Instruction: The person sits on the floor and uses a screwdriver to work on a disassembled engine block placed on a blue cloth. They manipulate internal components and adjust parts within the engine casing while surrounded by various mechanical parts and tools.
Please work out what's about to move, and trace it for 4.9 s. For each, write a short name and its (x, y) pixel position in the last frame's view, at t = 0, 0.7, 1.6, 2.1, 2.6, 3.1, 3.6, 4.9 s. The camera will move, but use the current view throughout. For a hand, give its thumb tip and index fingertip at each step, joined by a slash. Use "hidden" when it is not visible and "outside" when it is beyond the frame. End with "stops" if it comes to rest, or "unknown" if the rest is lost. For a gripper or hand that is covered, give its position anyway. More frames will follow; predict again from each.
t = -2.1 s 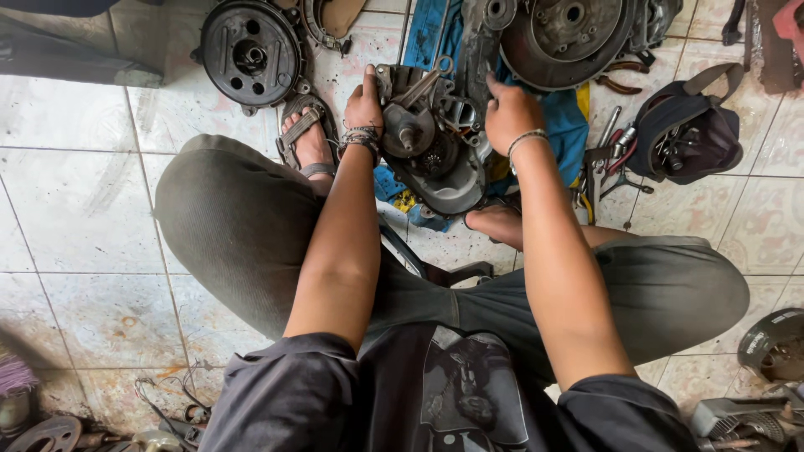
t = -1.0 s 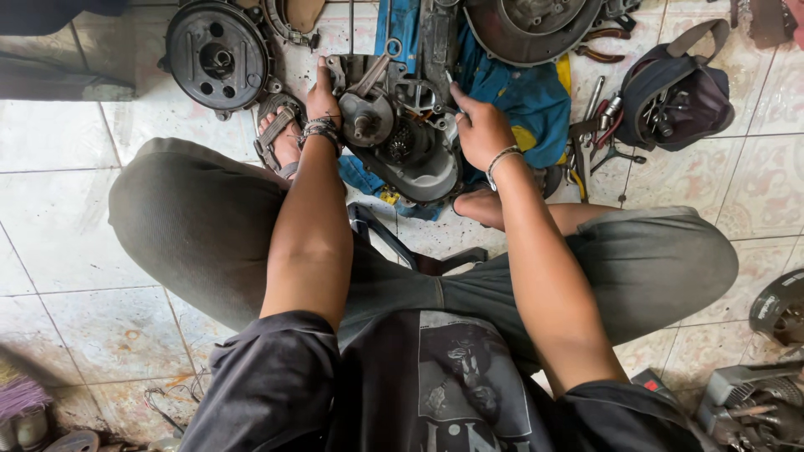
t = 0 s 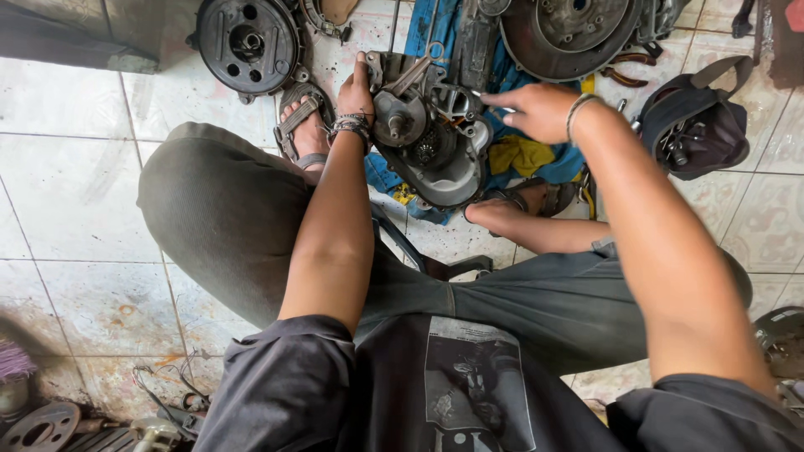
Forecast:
grey engine crankcase with crankshaft: (428, 124) (429, 127) (434, 125) (443, 128) (442, 130) (445, 129) (447, 129) (453, 126)
silver metal screwdriver: (500, 104) (504, 120) (503, 122) (505, 129) (506, 126) (502, 129) (487, 42) (494, 53)
left hand: (366, 68)/(360, 49) (366, 80)/(359, 51) (373, 71)/(364, 41) (378, 64)/(388, 84) (378, 66)/(387, 86) (380, 63)/(388, 83) (380, 63)/(388, 88) (393, 68)/(394, 63)
right hand: (506, 118)/(479, 98) (490, 112)/(472, 90) (477, 79)/(469, 53) (481, 79)/(477, 58) (491, 67)/(483, 42) (482, 75)/(474, 62) (489, 55)/(479, 32) (493, 71)/(486, 50)

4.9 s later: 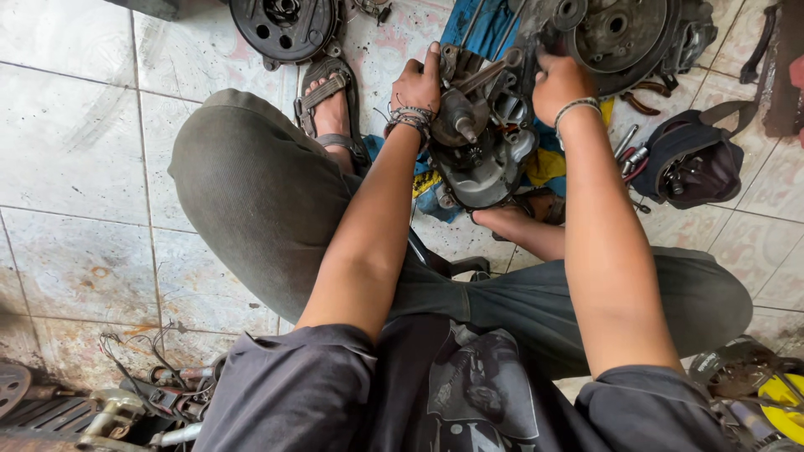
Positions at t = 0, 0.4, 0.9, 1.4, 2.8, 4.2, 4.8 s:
grey engine crankcase with crankshaft: (485, 123) (483, 123) (482, 122) (480, 122) (477, 123) (473, 117) (449, 113)
silver metal screwdriver: (545, 56) (541, 60) (562, 105) (558, 61) (547, 108) (561, 139) (553, 152)
left hand: (438, 54)/(435, 49) (435, 45)/(430, 72) (432, 42)/(428, 74) (430, 44)/(426, 77) (429, 44)/(425, 58) (425, 49)/(423, 19) (399, 47)/(399, 9)
right hand: (542, 74)/(536, 52) (535, 73)/(533, 49) (547, 74)/(546, 46) (556, 87)/(554, 51) (537, 90)/(530, 64) (561, 152)/(552, 143) (565, 175)/(543, 157)

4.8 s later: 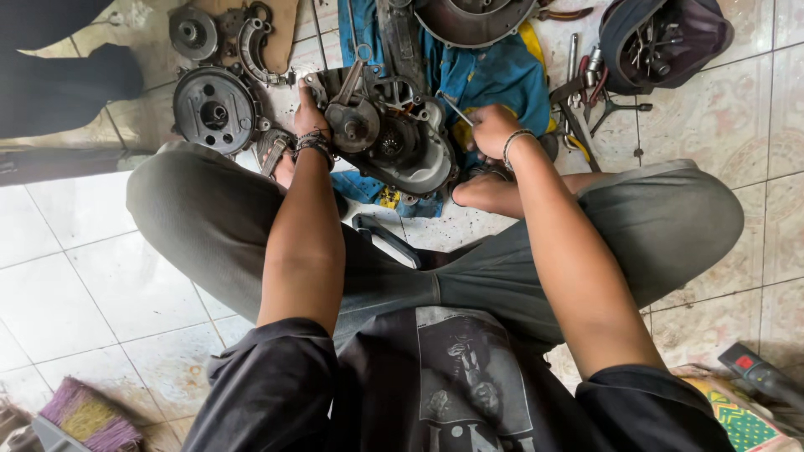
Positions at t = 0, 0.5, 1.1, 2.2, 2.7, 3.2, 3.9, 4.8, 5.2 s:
silver metal screwdriver: (462, 114) (477, 106) (549, 79) (450, 96) (441, 107) (413, 68) (388, 63) (360, 46) (358, 51)
left hand: (315, 101)/(300, 75) (294, 76)/(310, 93) (304, 110)/(292, 84) (303, 81)/(330, 100) (322, 91)/(305, 74) (299, 84)/(327, 104) (301, 84)/(329, 105) (304, 83)/(330, 105) (310, 85)/(327, 91)
right hand: (481, 128)/(460, 123) (491, 117)/(487, 109) (574, 81)/(584, 81) (477, 120)/(457, 97) (464, 124)/(444, 109) (445, 74)/(418, 67) (397, 25)/(404, 41) (381, 27)/(382, 29) (371, 14)/(380, 31)

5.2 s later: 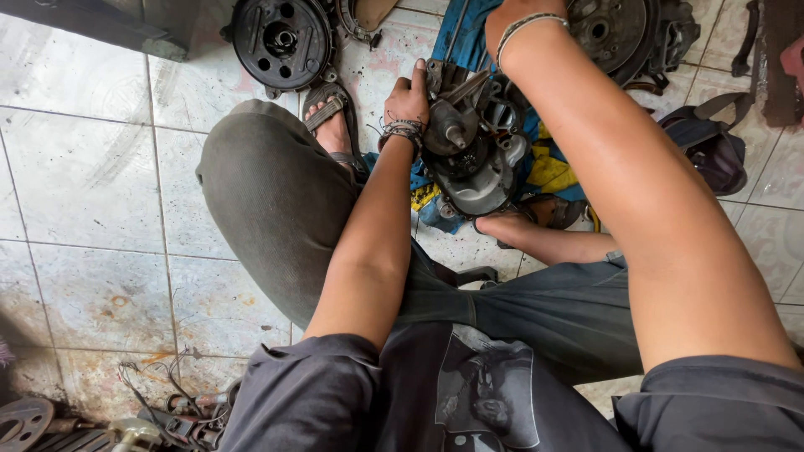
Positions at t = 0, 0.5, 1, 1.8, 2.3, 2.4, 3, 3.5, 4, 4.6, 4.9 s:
silver metal screwdriver: (485, 59) (511, 73) (481, 69) (479, 73) (478, 72) (479, 73) (484, 69) (566, 23) (503, 64) (504, 71) outside
right hand: (518, 33)/(517, 52) (524, 43)/(531, 55) (501, 41)/(505, 53) (509, 53)/(510, 66) (514, 57)/(517, 69) (516, 58)/(519, 70) (515, 55)/(516, 67) (511, 45)/(512, 57) (523, 29)/(526, 49) (534, 38)/(535, 60) (534, 36)/(534, 50)

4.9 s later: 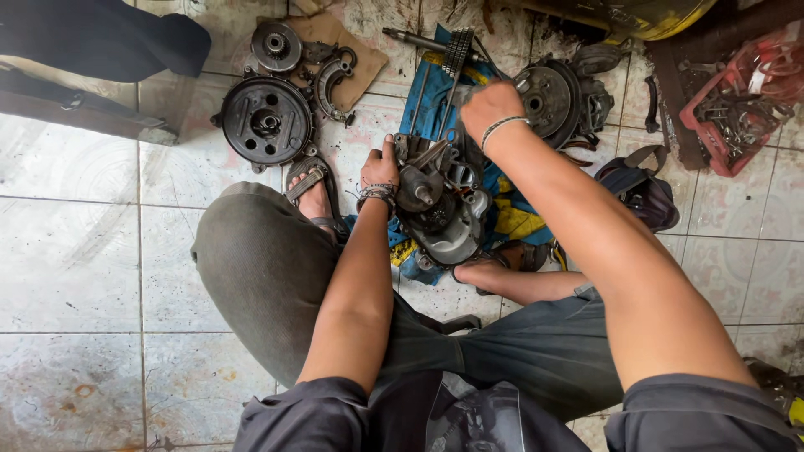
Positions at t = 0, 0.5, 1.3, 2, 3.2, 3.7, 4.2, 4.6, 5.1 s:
silver metal screwdriver: (518, 85) (517, 101) (499, 126) (491, 146) (501, 125) (501, 129) (505, 131) (477, 155) (478, 156)
right hand: (484, 115)/(486, 125) (475, 127)/(481, 141) (489, 136)/(482, 140) (498, 136)/(487, 144) (487, 130)/(477, 123) (488, 132)/(481, 131) (488, 139)/(482, 140) (494, 148)/(494, 157) (499, 149)/(505, 160)

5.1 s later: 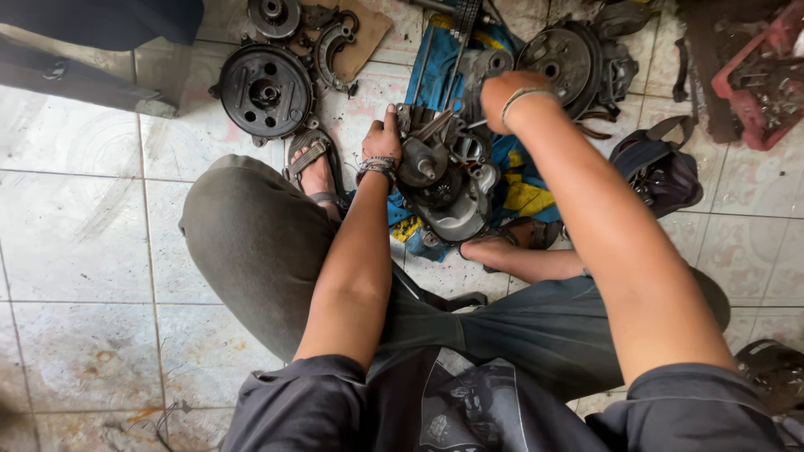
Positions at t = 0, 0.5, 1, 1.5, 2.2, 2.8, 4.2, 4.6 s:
silver metal screwdriver: (484, 122) (492, 123) (483, 121) (480, 122) (502, 113) (482, 127) (507, 116) (538, 77)
right hand: (507, 114)/(513, 126) (511, 105)/(517, 125) (504, 113)/(502, 116) (501, 112)/(500, 116) (531, 115)/(534, 125) (504, 125)/(507, 134) (491, 119)/(493, 122) (495, 103)/(491, 107)

